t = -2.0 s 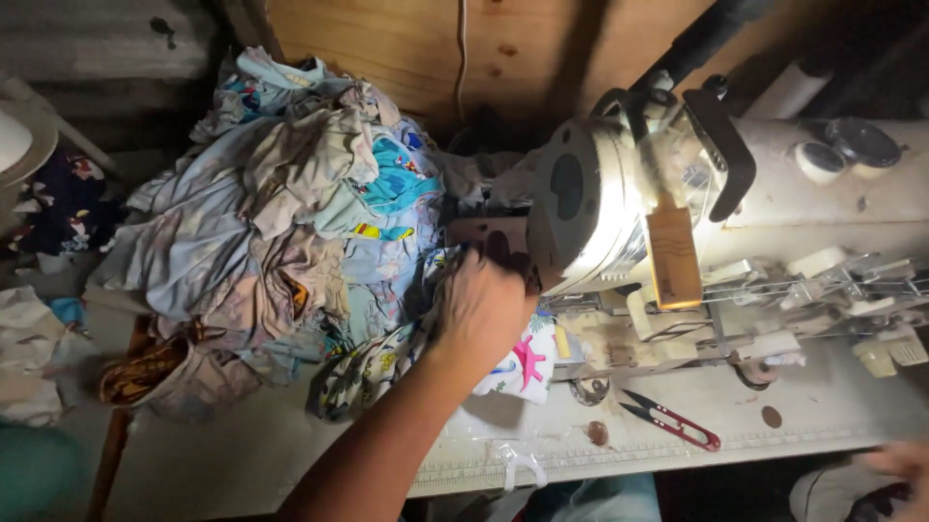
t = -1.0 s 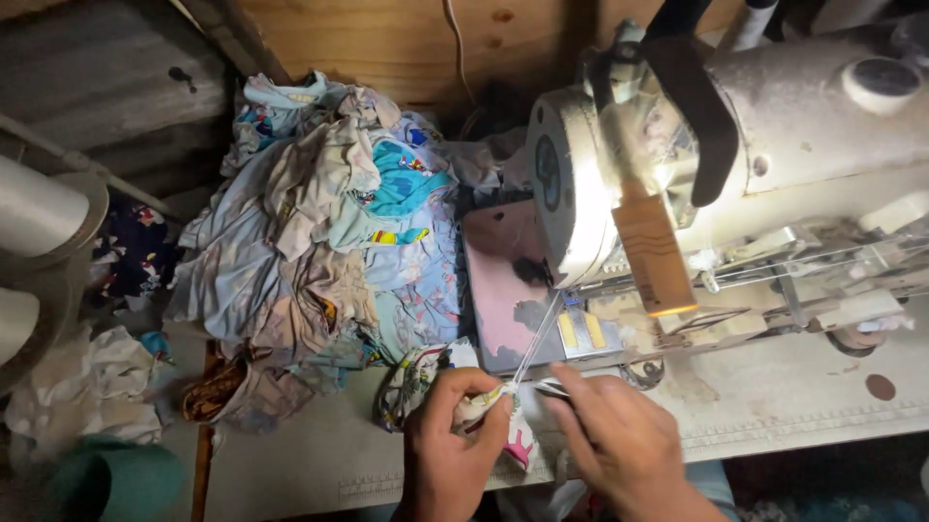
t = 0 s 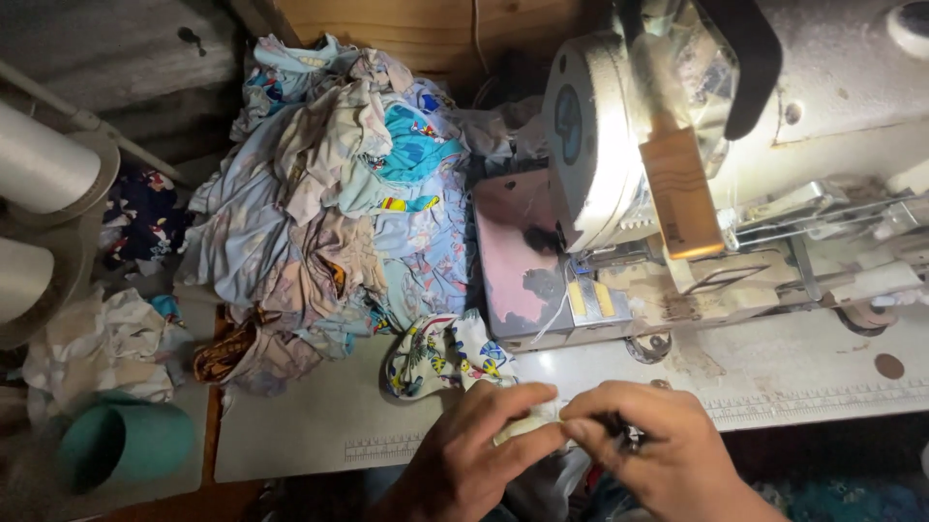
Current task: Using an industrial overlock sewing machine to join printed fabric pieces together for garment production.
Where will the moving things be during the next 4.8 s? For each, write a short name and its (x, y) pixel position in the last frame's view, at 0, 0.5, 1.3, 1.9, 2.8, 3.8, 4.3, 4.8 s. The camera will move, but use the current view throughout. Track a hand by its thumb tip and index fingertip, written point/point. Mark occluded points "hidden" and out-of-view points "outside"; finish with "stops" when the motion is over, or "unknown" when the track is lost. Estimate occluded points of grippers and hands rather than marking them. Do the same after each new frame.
white dinosaur-print garment: (472, 365) (475, 370) (475, 367) (474, 383) (491, 389) (504, 393) outside outside
red thread snips: (621, 432) (591, 439) (591, 437) (592, 436) (607, 452) (762, 350) stops
left hand: (540, 442)/(563, 428) (538, 442)/(556, 410) (512, 434)/(530, 414) (500, 404)/(498, 352) (497, 436)/(501, 432) (398, 370)/(393, 373) outside/(487, 487) outside
right hand: (566, 427)/(568, 426) (552, 433)/(560, 424) (557, 418)/(563, 426) (561, 444)/(560, 415) (586, 435)/(576, 421) (613, 434)/(627, 395) outside/(530, 467) outside

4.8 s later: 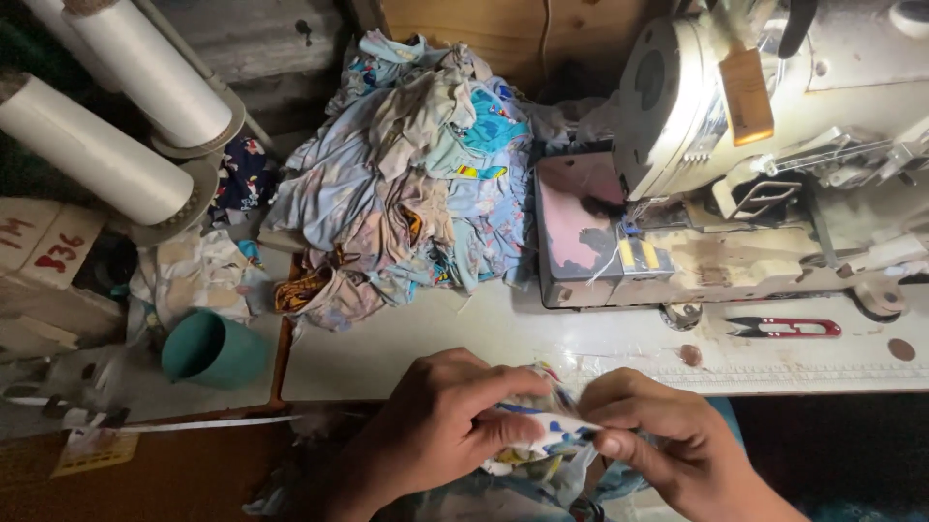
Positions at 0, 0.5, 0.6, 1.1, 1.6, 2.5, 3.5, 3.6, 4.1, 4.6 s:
white dinosaur-print garment: (540, 435) (554, 466) (547, 448) (581, 409) (517, 306) (584, 307) (572, 297) (574, 292) (568, 276) (563, 323)
left hand: (545, 431)/(547, 390) (510, 420)/(504, 407) (491, 378)/(495, 369) (534, 401)/(514, 374) (545, 170)/(539, 170) (589, 208)/(592, 166) (588, 162)/(576, 131) (574, 151)/(577, 133) (519, 345)/(497, 278) (502, 357)/(492, 297)
right hand: (600, 445)/(585, 445) (613, 506)/(604, 488) (615, 473)/(611, 462) (684, 439)/(688, 453) (579, 336)/(570, 345) (632, 367)/(634, 367) (629, 361)/(623, 347) (627, 338)/(625, 330) (644, 306)/(624, 302) (650, 392)/(641, 381)

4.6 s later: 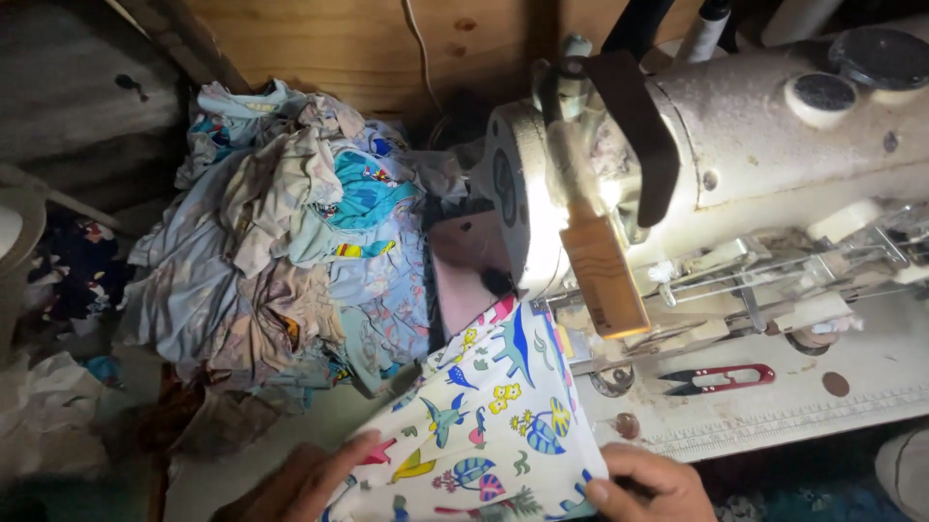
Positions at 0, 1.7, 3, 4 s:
white dinosaur-print garment: (479, 428) (460, 401) (464, 425) (461, 405)
right hand: (587, 488)/(577, 471) (556, 419)/(551, 411) (568, 468)/(564, 453) (555, 450)/(554, 436)

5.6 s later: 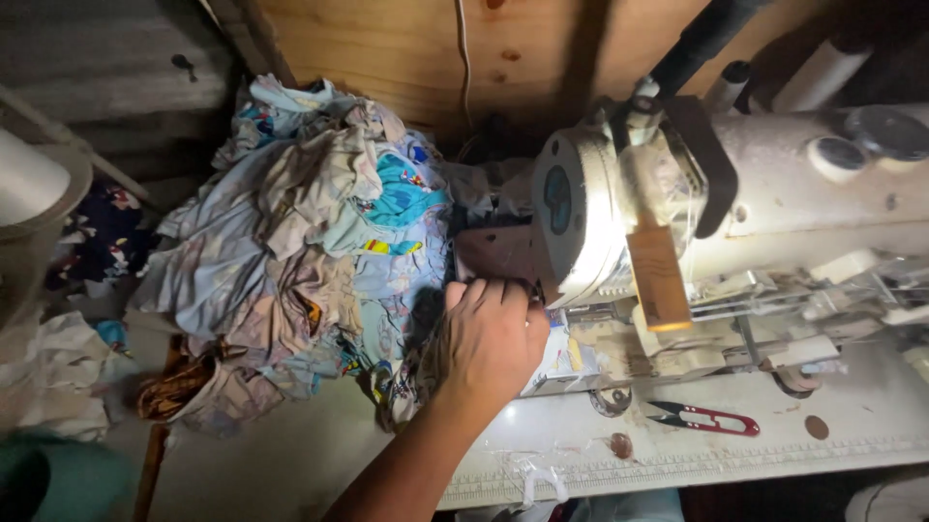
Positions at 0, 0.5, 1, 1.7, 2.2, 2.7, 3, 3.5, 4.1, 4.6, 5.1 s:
white dinosaur-print garment: (433, 362) (458, 321) (462, 356) (463, 370) (477, 406) (465, 395) (461, 390) (470, 403) (475, 412) (476, 415) (479, 424)
red thread snips: (705, 419) (705, 419) (695, 406) (529, 344) (544, 372) (516, 415) (495, 418) (568, 424) (541, 441) (537, 436) (533, 487)
left hand: (534, 302)/(523, 310) (482, 263)/(475, 248) (482, 348)/(454, 343) (454, 357)/(452, 375) (479, 411)/(470, 385) (450, 393)/(451, 396) (452, 414)/(460, 413) (461, 424)/(464, 424) (461, 419)/(447, 416) (465, 435)/(457, 427) (477, 436)/(462, 428)

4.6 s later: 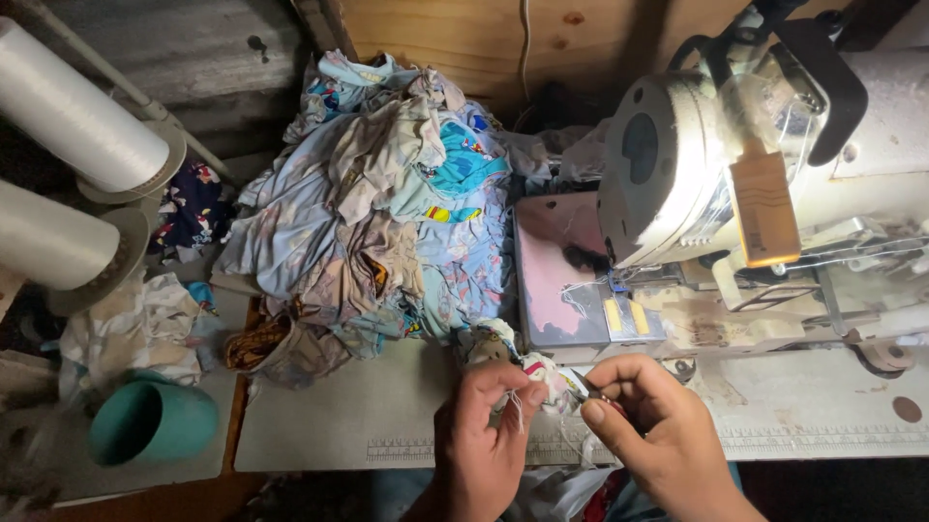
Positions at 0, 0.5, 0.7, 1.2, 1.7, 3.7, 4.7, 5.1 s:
white dinosaur-print garment: (540, 377) (545, 385) (556, 385) (569, 391) (574, 388) hidden hidden hidden
red thread snips: (602, 399) (602, 444) (620, 421) (641, 405) (641, 401) (771, 391) stops
pale cream printed garment: (389, 157) (389, 157) (389, 157) (389, 157) (389, 157) (292, 160) outside (431, 352)
left hand: (533, 392)/(525, 384) (544, 393)/(530, 385) (546, 383)/(542, 369) (525, 372)/(545, 374) (558, 398)/(558, 396) outside/(230, 33) (441, 513)/(462, 477) (537, 417)/(544, 421)
right hand: (588, 408)/(590, 386) (547, 443)/(582, 399) (588, 400)/(589, 413) (608, 406)/(611, 364) (613, 392)/(620, 376) outside/(581, 497) outside/(767, 492) (556, 463)/(561, 458)

